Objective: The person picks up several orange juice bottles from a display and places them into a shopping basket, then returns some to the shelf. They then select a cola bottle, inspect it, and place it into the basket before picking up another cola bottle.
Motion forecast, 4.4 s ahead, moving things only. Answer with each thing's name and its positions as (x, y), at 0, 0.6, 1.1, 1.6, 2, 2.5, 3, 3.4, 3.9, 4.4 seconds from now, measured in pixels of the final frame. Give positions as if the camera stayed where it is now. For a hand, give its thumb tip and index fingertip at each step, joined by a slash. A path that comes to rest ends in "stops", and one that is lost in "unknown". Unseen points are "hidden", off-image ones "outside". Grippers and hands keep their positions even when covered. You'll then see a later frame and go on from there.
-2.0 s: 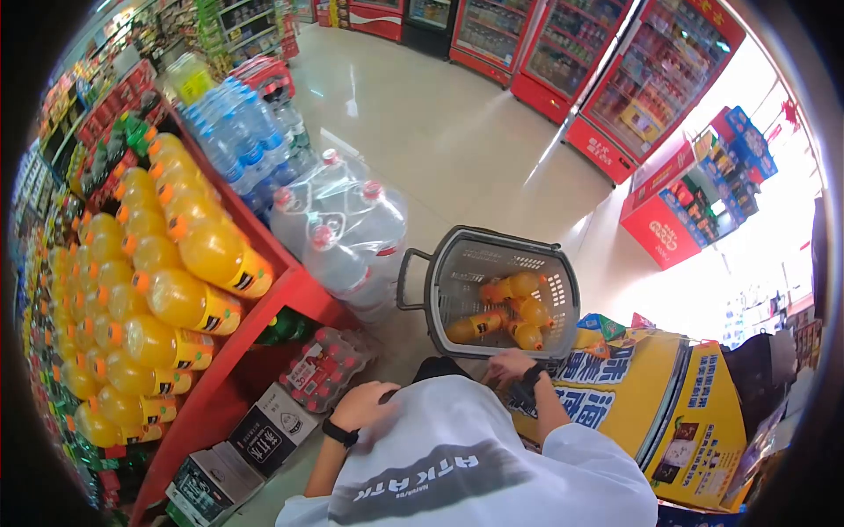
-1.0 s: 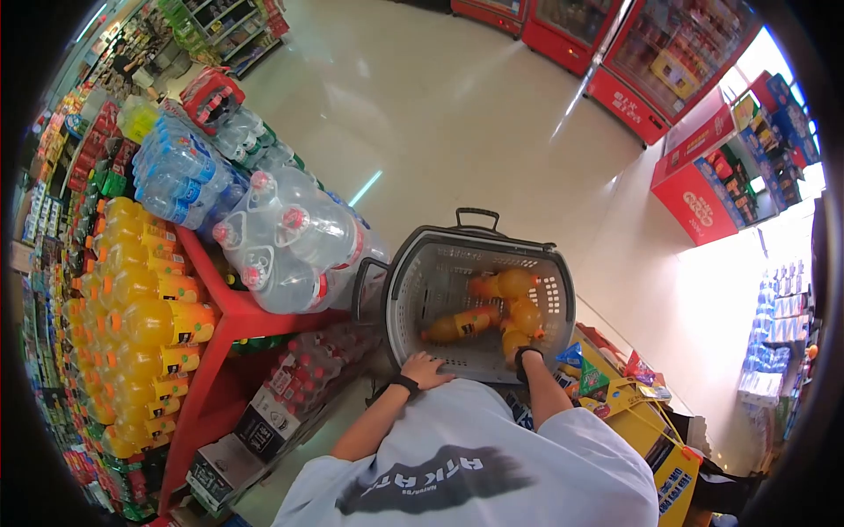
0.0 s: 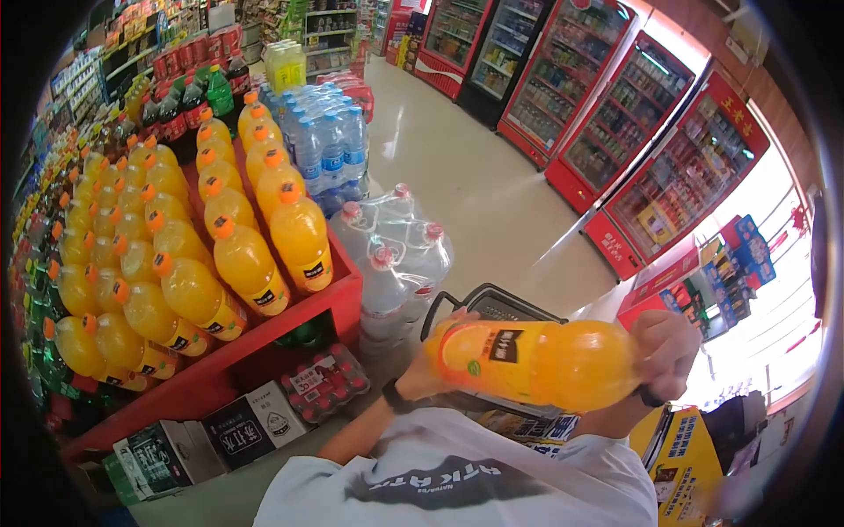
orange juice bottle: (541, 362) (325, 437) (204, 434) (181, 22) (161, 6) (158, 105) (169, 144) (163, 142) (154, 120) (154, 120)
left hand: (481, 379)/(469, 317) (280, 476)/(258, 422) (192, 507)/(125, 446) unknown
right hand: (651, 393)/(645, 377) (410, 393)/(399, 407) (300, 380)/(297, 369) (360, 5)/outside outside (157, 94)/(149, 76) (165, 134)/(160, 125) (159, 129)/(154, 129) (161, 62)/(145, 64) (343, 199)/(297, 194)

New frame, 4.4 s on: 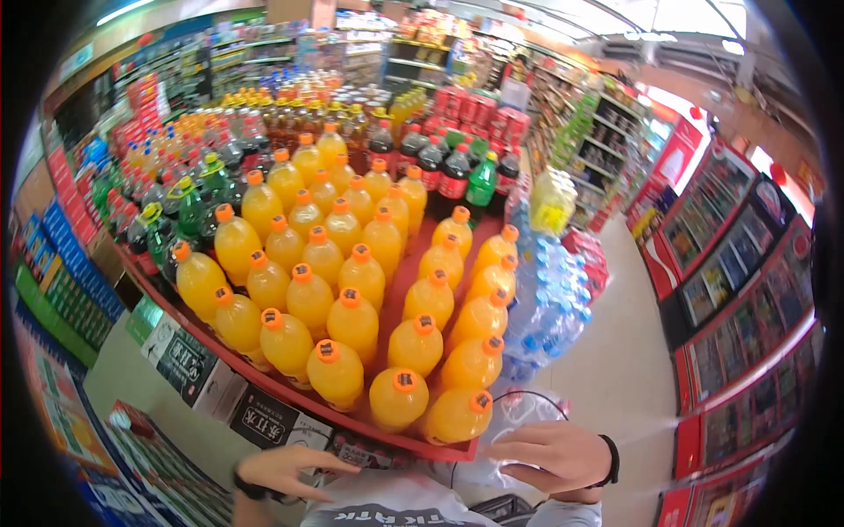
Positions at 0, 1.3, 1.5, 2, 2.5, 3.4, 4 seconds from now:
left hand: (332, 503)/(356, 472) outside outside outside outside outside outside

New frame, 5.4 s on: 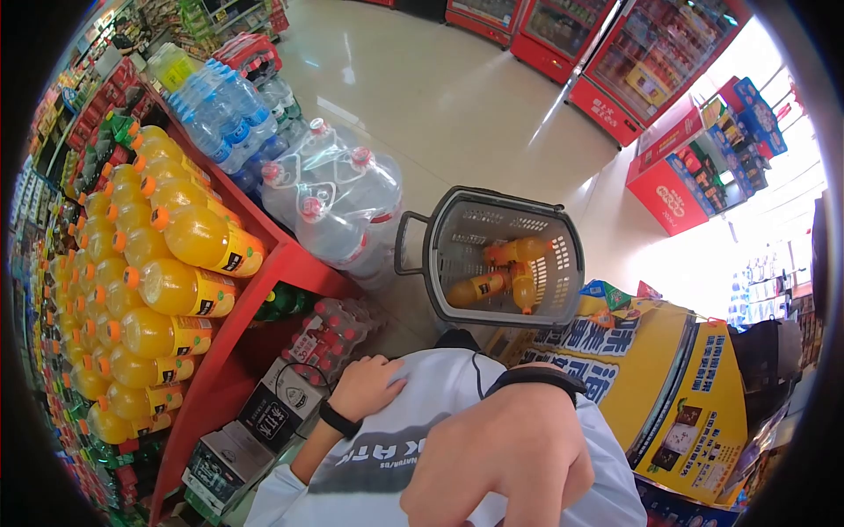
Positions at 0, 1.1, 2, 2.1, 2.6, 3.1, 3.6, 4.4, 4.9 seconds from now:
left hand: (402, 383)/(400, 365) (418, 366)/(417, 348) (415, 360)/(414, 344) (415, 361)/(414, 344) (423, 357)/(420, 341) (439, 352)/(436, 337) (479, 329)/(476, 318) (495, 311)/(486, 310) (501, 315)/(495, 299)

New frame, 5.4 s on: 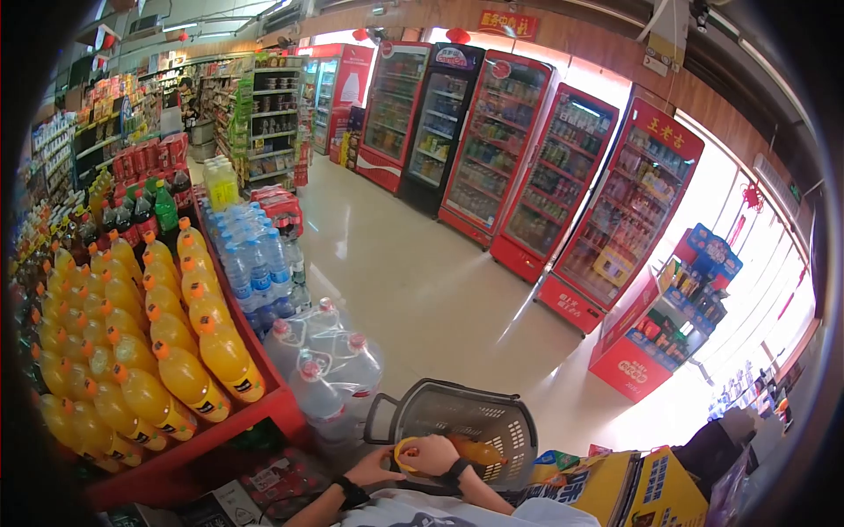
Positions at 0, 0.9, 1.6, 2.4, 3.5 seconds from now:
orange juice bottle: (409, 456) (311, 507) (171, 423) (120, 166) (159, 235)
left hand: (405, 478)/(398, 447) outside/(310, 508) (145, 476)/(84, 418) (107, 243)/(100, 222) (161, 260)/(146, 235)
right hand: (401, 458)/(404, 454) (293, 491)/(298, 487) (175, 399)/(195, 349) (121, 92)/(138, 92) (145, 222)/(151, 209)

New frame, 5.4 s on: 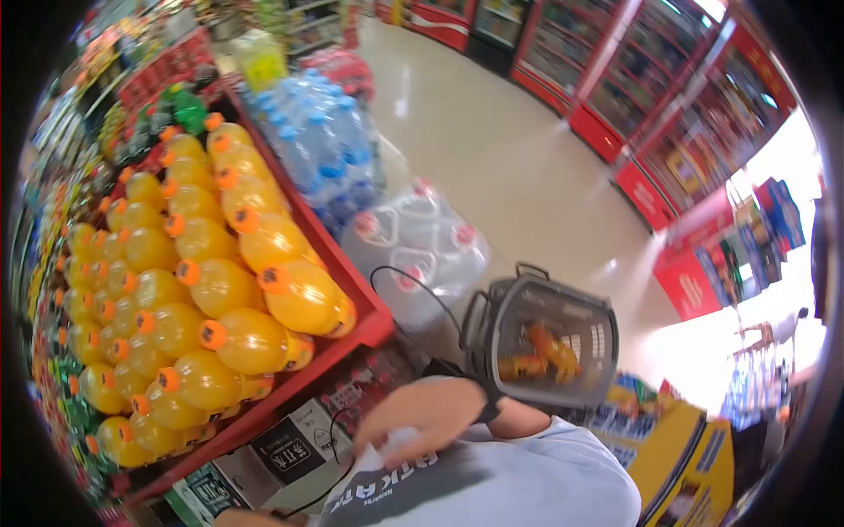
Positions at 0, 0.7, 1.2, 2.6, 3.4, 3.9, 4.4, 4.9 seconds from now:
orange juice bottle: (553, 350) (553, 350) (565, 346) (545, 350) (512, 439) (373, 495) hidden (182, 91)
left hand: outside (435, 496)/(440, 476) (535, 405)/(531, 393) (535, 391)/(529, 379) (490, 483)/(473, 443) outside/(288, 526) unknown
right hand: (379, 453)/(364, 434) (471, 427)/(472, 420) (569, 363)/(565, 362) (543, 346)/(545, 330) (546, 484)/(561, 475) outside unknown

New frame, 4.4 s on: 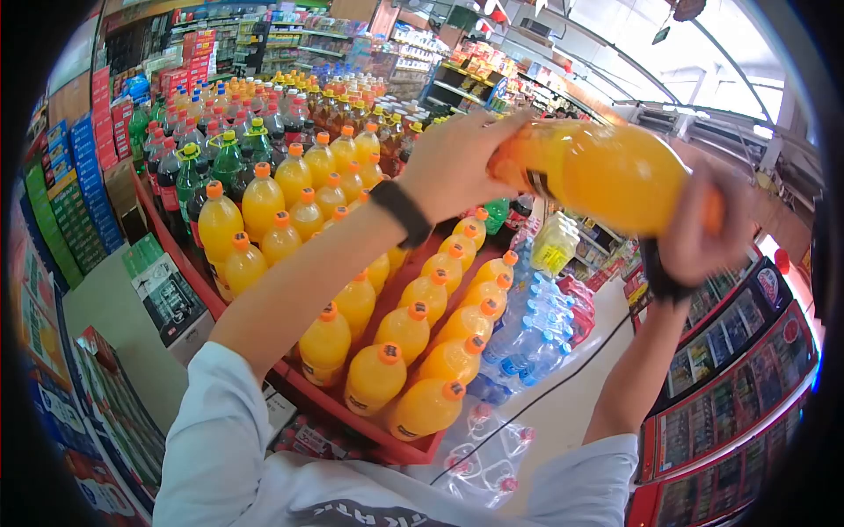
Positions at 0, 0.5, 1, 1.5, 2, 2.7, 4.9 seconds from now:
orange juice bottle: (600, 175) (525, 219) (494, 256) stops
left hand: (509, 187)/(527, 125) (464, 282)/(463, 256) (450, 291)/(450, 273) (449, 278)/(456, 261) (437, 300)/(429, 279) (430, 301)/(428, 280) outside
right hand: (699, 167)/(695, 181) (542, 174)/(550, 178) (503, 231)/(511, 230) (503, 239)/(511, 236) (472, 233)/(472, 220) (445, 252)/(448, 241) outside

